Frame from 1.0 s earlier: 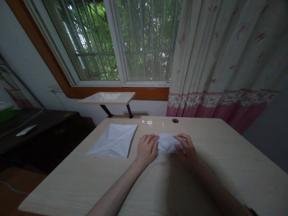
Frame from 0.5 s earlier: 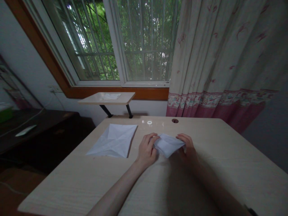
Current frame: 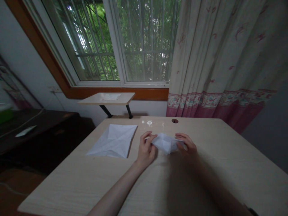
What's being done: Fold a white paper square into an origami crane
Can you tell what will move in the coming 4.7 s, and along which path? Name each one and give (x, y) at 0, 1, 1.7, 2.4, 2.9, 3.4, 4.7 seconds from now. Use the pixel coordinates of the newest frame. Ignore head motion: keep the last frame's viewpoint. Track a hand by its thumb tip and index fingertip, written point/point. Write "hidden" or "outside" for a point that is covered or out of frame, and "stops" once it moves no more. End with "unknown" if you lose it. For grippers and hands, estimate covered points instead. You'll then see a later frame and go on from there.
white origami paper: (167, 143) (162, 143) (165, 140) (165, 143) (168, 144) (166, 147) (164, 150)
left hand: (151, 145)/(156, 137) (152, 139)/(149, 133) (157, 144)/(155, 135) (162, 145)/(157, 134) (163, 148)/(163, 144) (165, 157)/(170, 156) (160, 152)/(163, 144)
right hand: (178, 142)/(176, 140) (177, 141)/(175, 139) (171, 145)/(175, 132) (172, 146)/(171, 141) (175, 147)/(171, 145) (178, 143)/(173, 141) (170, 153)/(165, 144)

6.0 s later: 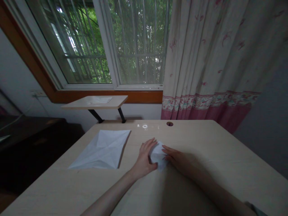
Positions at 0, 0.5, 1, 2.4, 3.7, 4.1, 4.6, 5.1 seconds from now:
white origami paper: (159, 156) (161, 155) (161, 154) (161, 150) (157, 150) (157, 151) (157, 152) (159, 155)
left hand: (156, 162)/(158, 143) (161, 164)/(159, 153) (162, 164)/(160, 153) (158, 164)/(157, 143) (157, 155)/(153, 140) (148, 147)/(152, 148) (151, 154)/(154, 150) (151, 154)/(152, 141)
right hand: (166, 157)/(161, 151) (168, 152)/(167, 148) (165, 154)/(164, 153) (172, 146)/(171, 146) (167, 152)/(161, 146) (167, 153)/(160, 147) (166, 155)/(160, 151) (168, 153)/(163, 149)

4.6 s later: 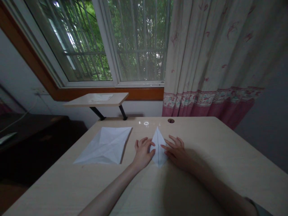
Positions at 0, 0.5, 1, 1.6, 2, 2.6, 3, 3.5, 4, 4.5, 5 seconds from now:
white origami paper: (158, 148) (160, 152) (160, 152) (161, 154) stops
left hand: (152, 150)/(155, 147) (152, 151)/(153, 138) (151, 147)/(155, 142) (153, 148)/(157, 145) (155, 151)/(158, 146) (161, 160)/(160, 147) (164, 166)/(161, 147) (159, 149)/(159, 147) (152, 149)/(157, 145) (151, 151)/(156, 145) (152, 155)/(157, 145)
right hand: (167, 151)/(161, 147) (169, 150)/(164, 145) (169, 149)/(162, 147) (167, 151)/(163, 149) (168, 152)/(163, 150) (167, 154)/(163, 150) (167, 152)/(164, 150) (167, 152)/(162, 150) (166, 158)/(161, 149) (163, 168)/(160, 147) (169, 155)/(163, 149)

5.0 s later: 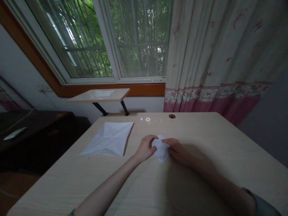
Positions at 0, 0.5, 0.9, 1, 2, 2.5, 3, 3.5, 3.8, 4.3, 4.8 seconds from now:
left hand: (153, 148)/(158, 139) (154, 146)/(159, 139) (155, 143)/(159, 140) (155, 143)/(159, 140) (166, 165)/(159, 155) (159, 158)/(163, 150) (152, 147)/(161, 145) (161, 151)/(161, 146) (160, 147)/(161, 147) stops
right hand: (170, 149)/(163, 143) (168, 149)/(163, 143) (169, 144)/(164, 139) (169, 143)/(164, 136) (172, 147)/(162, 143) (173, 145)/(165, 141) (171, 146)/(165, 141) (171, 148)/(164, 143) (170, 148)/(165, 148) stops

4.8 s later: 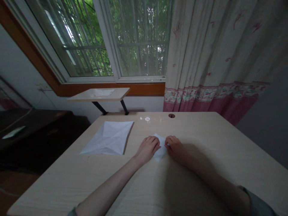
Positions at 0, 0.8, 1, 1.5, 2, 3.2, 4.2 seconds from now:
left hand: (161, 146)/(159, 146) (162, 149)/(161, 147) (161, 147)/(161, 147) (160, 148)/(162, 148) (154, 145)/(159, 145) (158, 146)/(160, 144) (159, 153)/(164, 145)
right hand: (170, 145)/(166, 147) (173, 146)/(164, 144) (171, 147)/(162, 142) (172, 147)/(160, 142) (170, 145)/(164, 143) (174, 147)/(166, 142) (169, 145)/(166, 146)

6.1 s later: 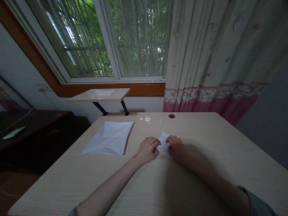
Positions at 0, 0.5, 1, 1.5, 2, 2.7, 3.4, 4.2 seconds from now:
left hand: (156, 149)/(161, 146) (155, 149)/(162, 145) (159, 152)/(161, 146) (160, 150)/(159, 149) (157, 148)/(160, 146) (156, 148)/(160, 143) (157, 143)/(159, 141) (155, 141)/(157, 137)
right hand: (173, 147)/(167, 145) (170, 149)/(162, 146) (169, 150)/(161, 146) (171, 148)/(162, 146) (170, 147)/(162, 145) (171, 148)/(163, 143) (172, 141)/(171, 131) (170, 142)/(164, 139)

